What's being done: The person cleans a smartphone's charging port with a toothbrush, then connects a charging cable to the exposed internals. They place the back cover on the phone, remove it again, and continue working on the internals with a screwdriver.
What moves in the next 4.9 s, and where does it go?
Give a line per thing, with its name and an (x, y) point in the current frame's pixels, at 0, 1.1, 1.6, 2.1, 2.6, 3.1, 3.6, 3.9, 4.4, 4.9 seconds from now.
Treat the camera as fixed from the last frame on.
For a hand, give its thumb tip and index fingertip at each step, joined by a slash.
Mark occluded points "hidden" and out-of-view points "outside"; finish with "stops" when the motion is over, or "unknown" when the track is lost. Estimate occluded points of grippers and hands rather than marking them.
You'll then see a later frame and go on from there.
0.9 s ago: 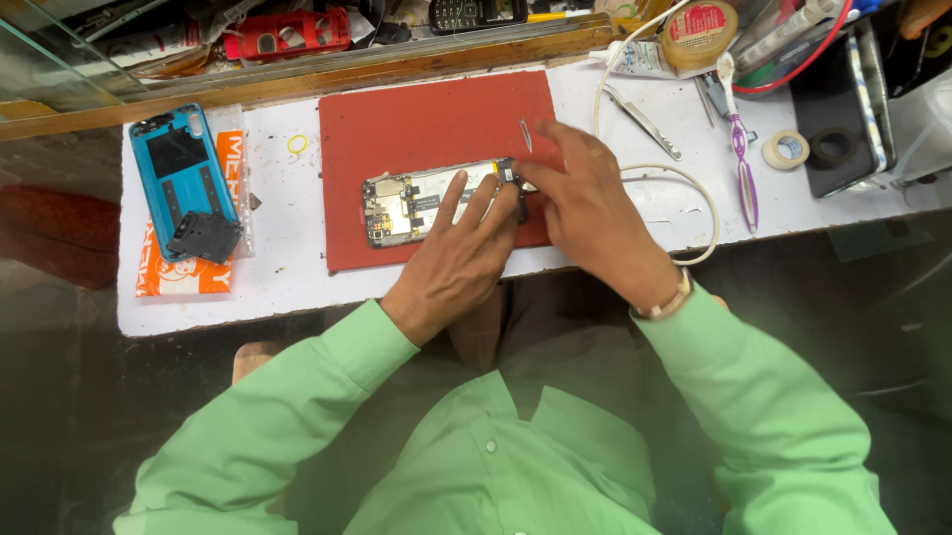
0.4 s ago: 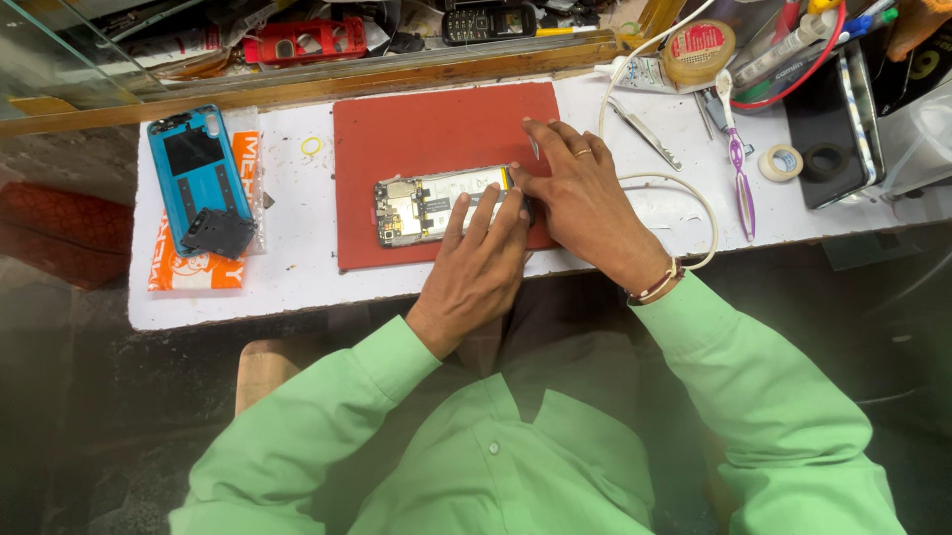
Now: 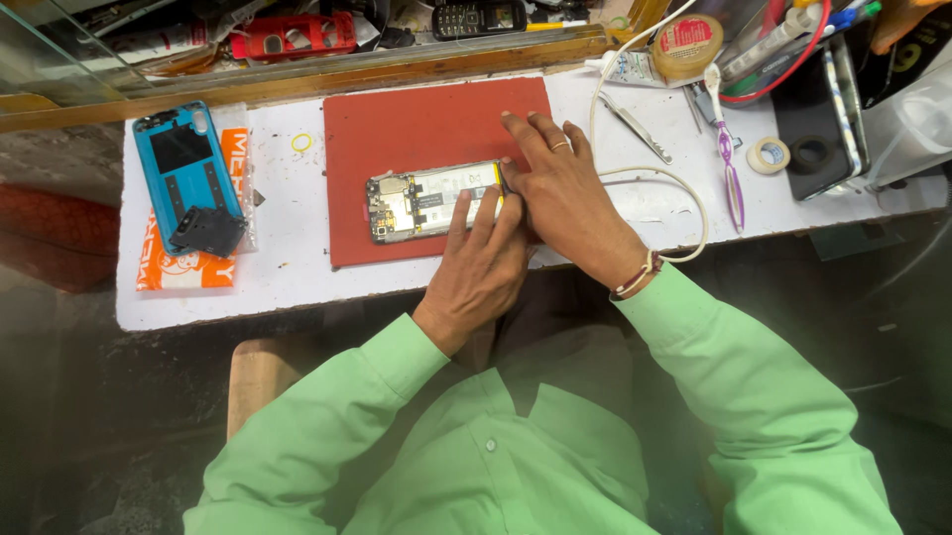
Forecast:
blue-grey precision screwdriver: (702, 101) (702, 101) (716, 116) (597, 124) (490, 113) (486, 85) (458, 77) (449, 68) (462, 74) (478, 65)
purple and white toothbrush: (726, 147) (726, 147) (716, 159) (702, 161) stops
left hand: (523, 254)/(514, 223) (258, 286)/(241, 259) (336, 287)/(323, 259) (456, 186)/(431, 107) (473, 112)/(476, 105) (439, 73)/(455, 79) (437, 80)/(443, 94) (431, 78)/(433, 95) (421, 101)/(408, 97) (417, 85)/(411, 74)
right hand: (513, 184)/(512, 175) (732, 116)/(735, 112) (724, 133)/(734, 117) (625, 142)/(622, 120) (506, 131)/(500, 107) (473, 105)/(476, 86) (440, 100)/(437, 87) (430, 92)/(429, 83) (450, 100)/(448, 91) (462, 85)/(466, 92)

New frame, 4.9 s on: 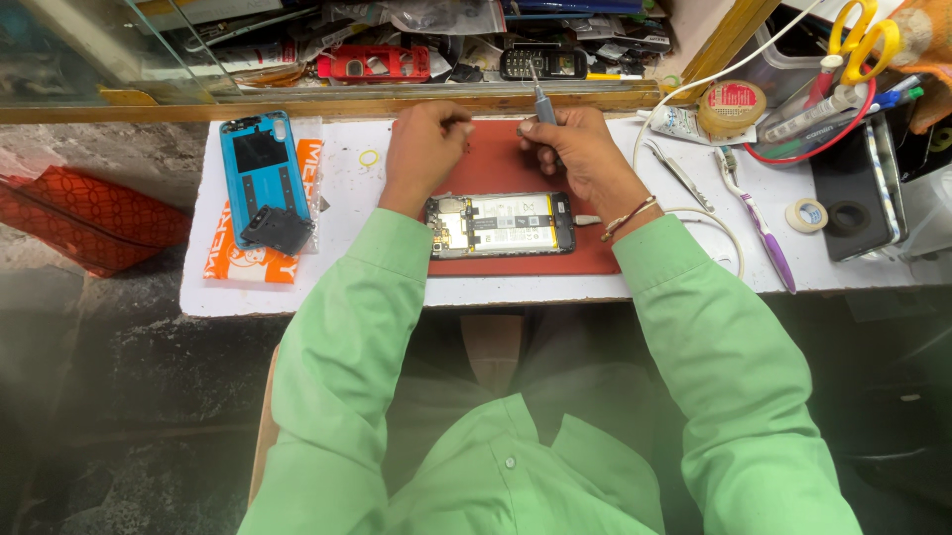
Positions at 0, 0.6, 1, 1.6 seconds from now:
left hand: (480, 122)/(474, 111) (499, 140)/(499, 136) (482, 131)/(482, 127) (510, 124)/(514, 123)

